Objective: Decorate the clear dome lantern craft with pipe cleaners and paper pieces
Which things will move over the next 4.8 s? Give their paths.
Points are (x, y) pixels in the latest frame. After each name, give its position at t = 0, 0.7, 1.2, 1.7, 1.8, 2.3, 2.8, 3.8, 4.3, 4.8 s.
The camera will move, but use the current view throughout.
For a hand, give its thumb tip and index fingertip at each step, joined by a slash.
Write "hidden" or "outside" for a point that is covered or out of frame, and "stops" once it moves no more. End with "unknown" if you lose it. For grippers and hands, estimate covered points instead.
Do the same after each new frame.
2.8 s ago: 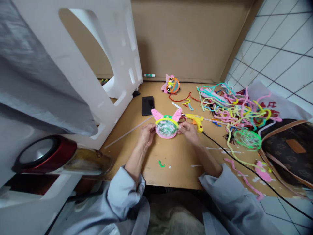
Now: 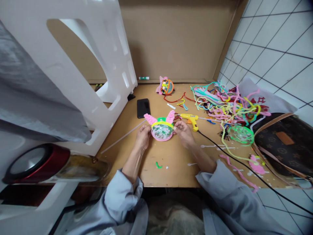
left hand: (151, 128)/(147, 131) (152, 128)/(147, 131) (152, 129)/(147, 132) (152, 129)/(147, 132) (153, 129)/(146, 133) (152, 129)/(148, 131) (152, 129)/(148, 128) (153, 129)/(154, 126) stops

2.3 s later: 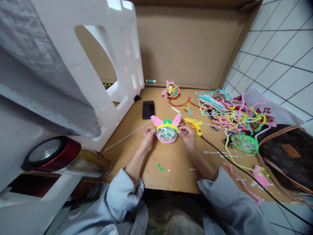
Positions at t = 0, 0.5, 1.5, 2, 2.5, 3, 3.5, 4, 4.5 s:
left hand: (157, 131)/(152, 132) (157, 131)/(152, 129) (158, 131)/(159, 128) (158, 131)/(159, 127) (158, 131)/(158, 129) (157, 131)/(158, 128) (158, 131)/(154, 130) stops

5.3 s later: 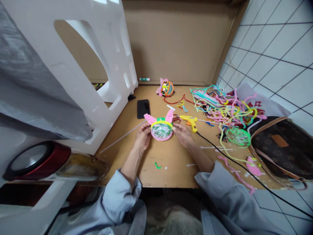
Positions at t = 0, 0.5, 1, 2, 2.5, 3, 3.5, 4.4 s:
left hand: (154, 129)/(149, 126) (156, 127)/(154, 123) (157, 128)/(151, 125) (155, 128)/(154, 127) (157, 125)/(155, 128) (158, 127)/(158, 125) stops
right hand: (171, 129)/(172, 124) (175, 127)/(173, 122) (176, 126)/(180, 125) (177, 125)/(180, 124) (176, 126)/(179, 124) (176, 125)/(179, 123) (177, 123)/(177, 122) (178, 123)/(178, 123)

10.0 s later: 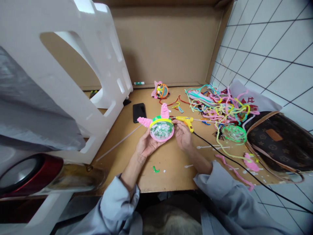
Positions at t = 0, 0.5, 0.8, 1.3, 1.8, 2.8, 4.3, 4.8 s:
right hand: (177, 124)/(174, 123) (176, 122)/(174, 122) (179, 121)/(181, 129) (174, 122)/(177, 126) (172, 125)/(174, 123) (173, 125)/(172, 122) (163, 135)/(158, 126) (161, 138)/(155, 130)

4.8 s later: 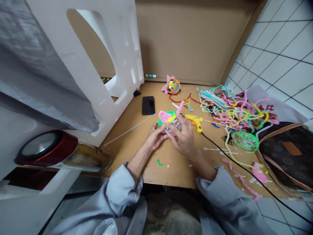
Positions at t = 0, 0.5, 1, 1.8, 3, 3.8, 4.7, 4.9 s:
clear dome lantern with pink ears and yellow band: (170, 123) (171, 124) (170, 125) (169, 126) (166, 123) (172, 128) (173, 130) (173, 130)
left hand: (165, 124)/(163, 121) (164, 123)/(164, 123) (166, 128)/(167, 119) (168, 131)/(168, 123) (167, 126)/(160, 118) (170, 130)/(168, 121) (172, 137)/(171, 122) (173, 137)/(172, 122)
right hand: (169, 133)/(164, 124) (169, 133)/(165, 124) (172, 133)/(168, 124) (171, 135)/(165, 126) (170, 135)/(165, 131) (171, 130)/(182, 112) stops

